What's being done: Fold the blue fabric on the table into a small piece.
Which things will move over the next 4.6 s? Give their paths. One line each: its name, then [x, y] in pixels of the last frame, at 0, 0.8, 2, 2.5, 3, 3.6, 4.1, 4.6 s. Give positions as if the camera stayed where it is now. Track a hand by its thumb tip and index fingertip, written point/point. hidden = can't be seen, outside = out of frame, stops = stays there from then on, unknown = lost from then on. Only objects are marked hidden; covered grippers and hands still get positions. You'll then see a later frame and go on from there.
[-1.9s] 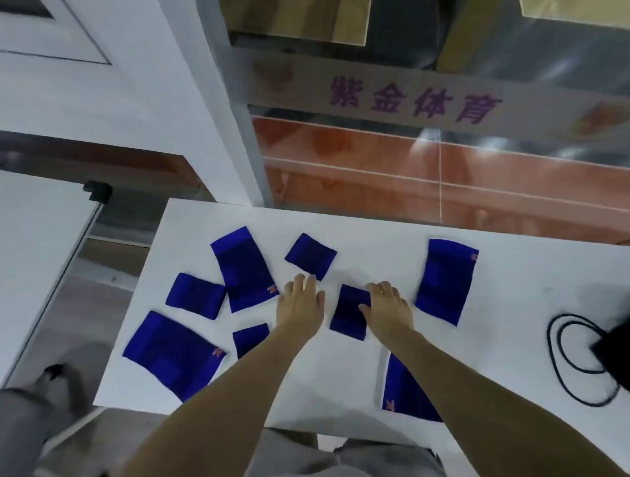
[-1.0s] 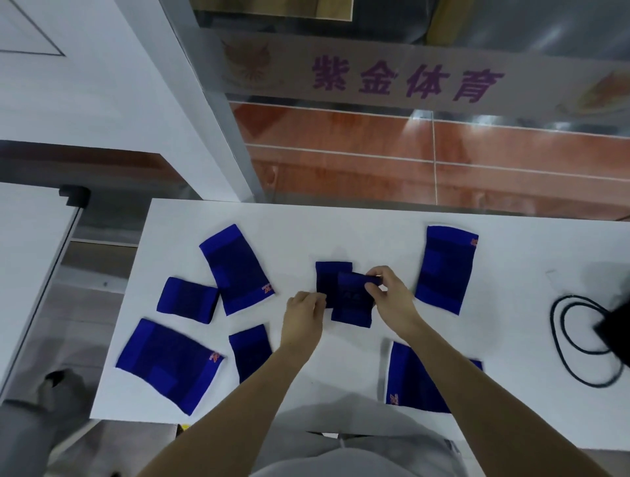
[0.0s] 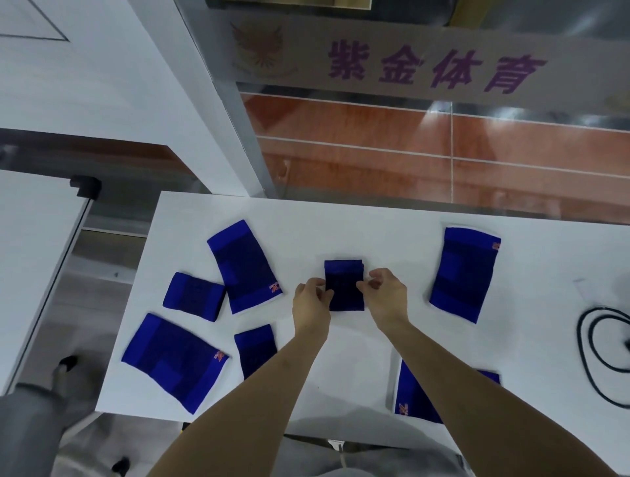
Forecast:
small dark blue fabric band: [344, 268] [353, 271] hidden hidden hidden hidden hidden [366, 298]
small dark blue fabric band: [345, 287] [352, 293] [362, 301] [363, 304] [362, 302] [363, 300] [369, 296] [367, 295]
left hand: [325, 290]/[323, 283] [338, 293]/[336, 283] [348, 296]/[348, 281] [342, 317]/[351, 304] [335, 326]/[352, 307] [340, 323]/[357, 306] [353, 307]/[358, 294] [314, 348]/[311, 329]
right hand: [361, 282]/[369, 276] [372, 293]/[369, 289] [377, 295]/[377, 286] [377, 318]/[377, 306] [377, 315]/[375, 305] [378, 317]/[372, 304] [382, 312]/[377, 295] [371, 337]/[369, 318]

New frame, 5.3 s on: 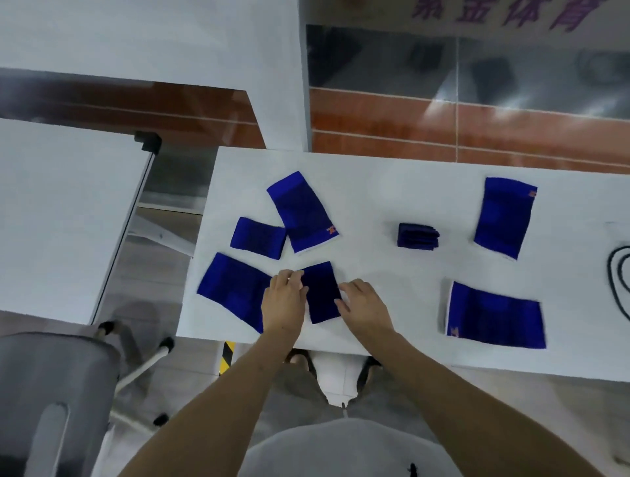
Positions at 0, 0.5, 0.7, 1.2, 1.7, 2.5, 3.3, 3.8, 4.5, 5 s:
small dark blue fabric band: [322, 292] [321, 293] [320, 295] [280, 251] [258, 239] [264, 240] [361, 254] [387, 268] [393, 274] [398, 274]
small dark blue fabric band: [259, 237] [259, 237] [259, 237] [259, 237] [259, 235] [258, 230] [362, 246] hidden hidden hidden
left hand: [303, 285]/[298, 271] [305, 277]/[303, 266] [303, 275]/[302, 270] [247, 248]/[245, 247] [234, 237]/[228, 233] [247, 234]/[242, 227] [345, 253]/[348, 243] [373, 266]/[376, 254] [382, 264]/[377, 259] [384, 284]/[385, 268]
right hand: [337, 299]/[340, 286] [332, 305]/[337, 292] [332, 301]/[336, 293] [298, 241]/[296, 239] [277, 226]/[280, 227] [276, 239]/[280, 226] [375, 263]/[375, 249] [397, 273]/[398, 256] [409, 275]/[415, 262] [407, 286]/[409, 273]

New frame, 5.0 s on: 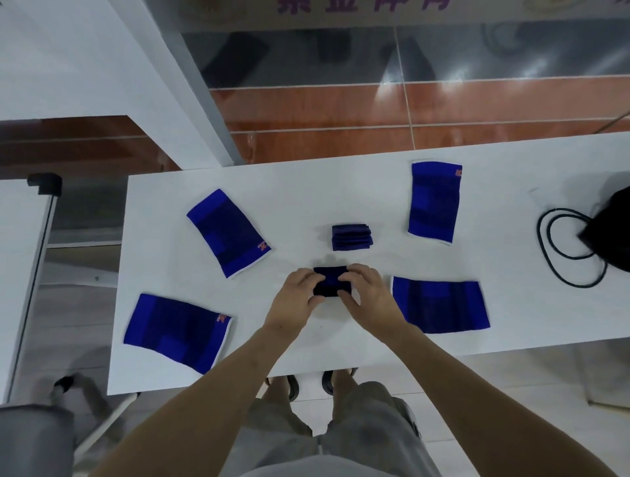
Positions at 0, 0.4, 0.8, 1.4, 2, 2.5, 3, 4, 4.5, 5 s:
large blue sleeve with orange logo: [440, 305] [440, 305] [440, 305] [440, 305] [440, 305] [432, 307] [426, 308] [458, 219] [448, 199] [434, 202]
left hand: [321, 294]/[320, 276] [313, 307]/[322, 289] [311, 306]/[324, 292] [305, 304]/[325, 283] [325, 301]/[329, 278] [356, 304]/[361, 287] [383, 297]/[383, 287] [455, 202]/[453, 190] [450, 161]/[442, 159] [421, 163]/[426, 159]
right hand: [343, 292]/[343, 278] [345, 298]/[343, 292] [346, 294]/[345, 291] [352, 295]/[349, 290] [381, 295]/[377, 280] [418, 307]/[423, 279] [435, 287]/[434, 279] [496, 212]/[494, 200] [477, 210]/[476, 195] [461, 219]/[461, 201]

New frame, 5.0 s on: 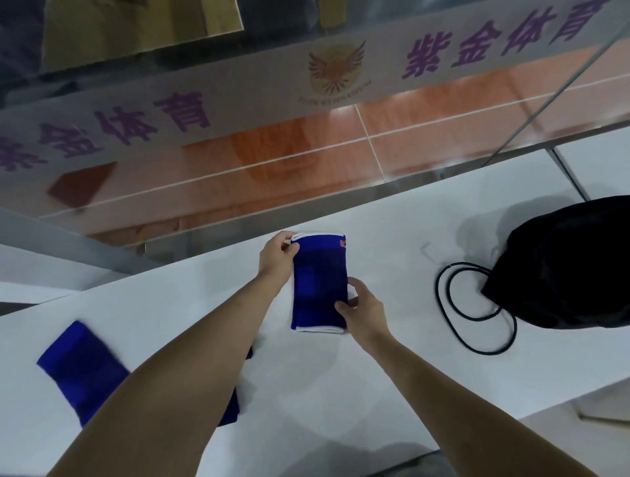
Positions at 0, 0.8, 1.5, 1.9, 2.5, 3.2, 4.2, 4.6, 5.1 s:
large blue sleeve with orange logo: [320, 282] [325, 287] [329, 276] [334, 288] [339, 312] stops
large blue sleeve with orange logo: [321, 278] [325, 285] [329, 272] [334, 287] [339, 305] stops
left hand: [293, 246]/[299, 240] [307, 252]/[293, 244] [306, 253]/[305, 244] [307, 319]/[315, 296] [318, 331]/[302, 303] [320, 317]/[318, 294] [335, 314]/[320, 284] [318, 323]/[310, 299] [185, 414]/[183, 390]
right hand: [345, 303]/[344, 279] [354, 267]/[349, 262] [357, 249]/[354, 248] [362, 309]/[354, 297] [361, 301]/[368, 307] [362, 289]/[373, 286] [354, 312]/[353, 279] [352, 321]/[348, 297] [233, 386]/[225, 365]

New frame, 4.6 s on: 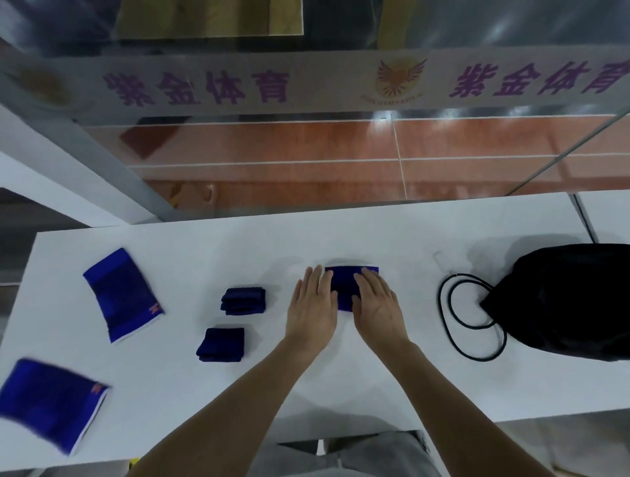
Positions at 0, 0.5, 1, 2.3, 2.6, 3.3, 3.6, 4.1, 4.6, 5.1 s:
large blue sleeve with orange logo: [122, 294] [122, 294] [122, 294] [147, 314] [122, 314] [72, 337] [75, 337] [80, 336] [86, 333] [78, 336]
large blue sleeve with orange logo: [52, 404] [52, 404] [52, 404] outside outside outside outside outside outside outside
left hand: [330, 293]/[326, 272] [205, 337]/[207, 318] [58, 388]/[65, 377] [75, 365]/[82, 344] [74, 335]/[92, 335] [34, 344]/[37, 317] [32, 348]/[40, 319] [33, 355]/[47, 341] [37, 371]/[53, 352] [46, 375]/[46, 352]
right hand: [359, 300]/[359, 279] [247, 326]/[245, 307] [125, 351]/[126, 334] [146, 341]/[164, 323] [127, 331]/[138, 321] [87, 357]/[84, 339] [94, 359]/[90, 339] [101, 350]/[101, 333] [111, 351]/[108, 335] [101, 357]/[94, 342]

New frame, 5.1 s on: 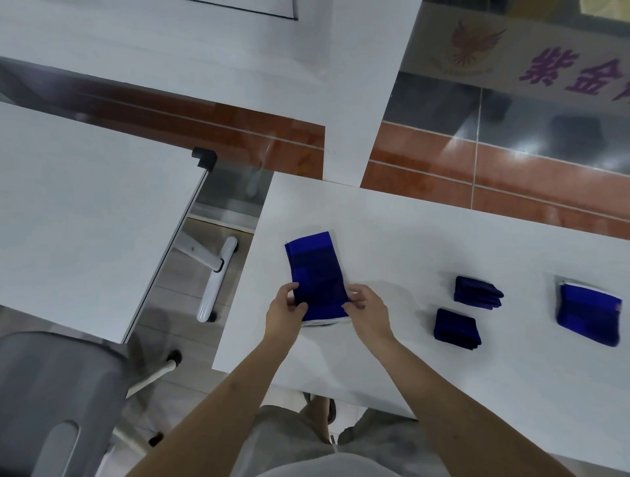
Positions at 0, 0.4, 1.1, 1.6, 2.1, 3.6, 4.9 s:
large blue sleeve with orange logo: [318, 277] [321, 281] [329, 287] [329, 283] [329, 282] [335, 278] [357, 283]
large blue sleeve with orange logo: [318, 281] [322, 287] [330, 295] [328, 286] [329, 283] [336, 278] [357, 283]
left hand: [299, 305]/[297, 284] [302, 307]/[311, 287] [309, 317]/[314, 291] [306, 293]/[311, 294] [309, 293]/[301, 279] [327, 288]/[328, 265] [369, 296]/[368, 278]
right hand: [349, 304]/[346, 288] [363, 308]/[354, 283] [349, 296]/[346, 288] [348, 278]/[352, 284] [348, 276]/[352, 280] [343, 295]/[350, 266] [413, 298]/[409, 279]

